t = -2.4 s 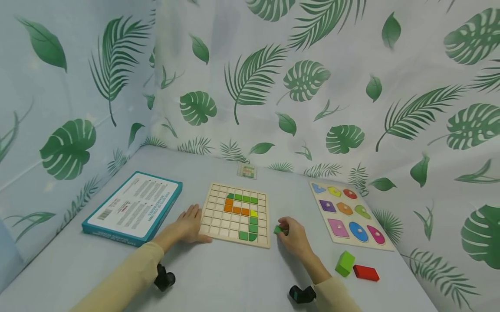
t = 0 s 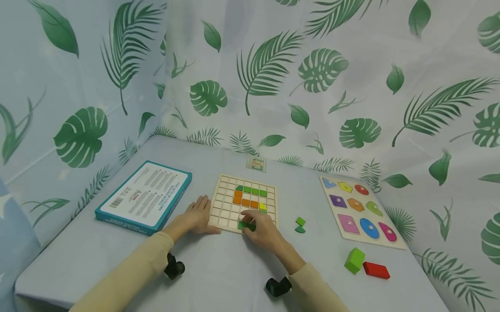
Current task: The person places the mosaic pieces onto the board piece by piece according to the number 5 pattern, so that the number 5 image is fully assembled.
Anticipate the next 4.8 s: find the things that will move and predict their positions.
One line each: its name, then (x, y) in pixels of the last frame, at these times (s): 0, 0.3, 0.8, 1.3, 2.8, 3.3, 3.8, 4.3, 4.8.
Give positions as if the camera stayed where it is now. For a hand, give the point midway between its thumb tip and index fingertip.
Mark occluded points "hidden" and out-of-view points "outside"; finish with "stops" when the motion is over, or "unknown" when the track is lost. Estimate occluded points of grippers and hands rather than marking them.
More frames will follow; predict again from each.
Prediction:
green quarter-circle mosaic tile: (300, 230) (300, 230) (300, 230) hidden (297, 231) (292, 226) (278, 219) (260, 220) (246, 221)
right hand: (251, 221) (259, 217) (278, 217) (289, 219) (307, 229) (302, 224) (288, 218) (270, 218) (256, 219)

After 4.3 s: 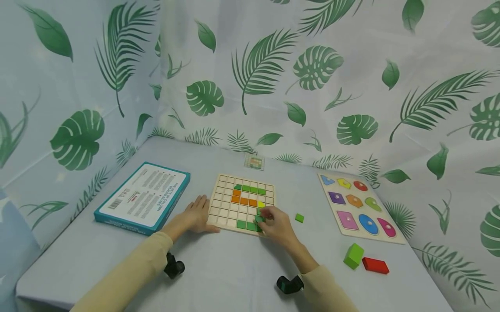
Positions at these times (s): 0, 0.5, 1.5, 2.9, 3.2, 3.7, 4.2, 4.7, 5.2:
green quarter-circle mosaic tile: (259, 218) (245, 219) (232, 221) stops
light green square mosaic tile: (299, 218) (299, 218) (299, 218) (299, 218) (299, 218) (301, 218) (285, 212) (264, 212) (251, 213)
right hand: (268, 217) (254, 217) (242, 217) (291, 211) (304, 213) (307, 215) (292, 210) (272, 209) (258, 209)

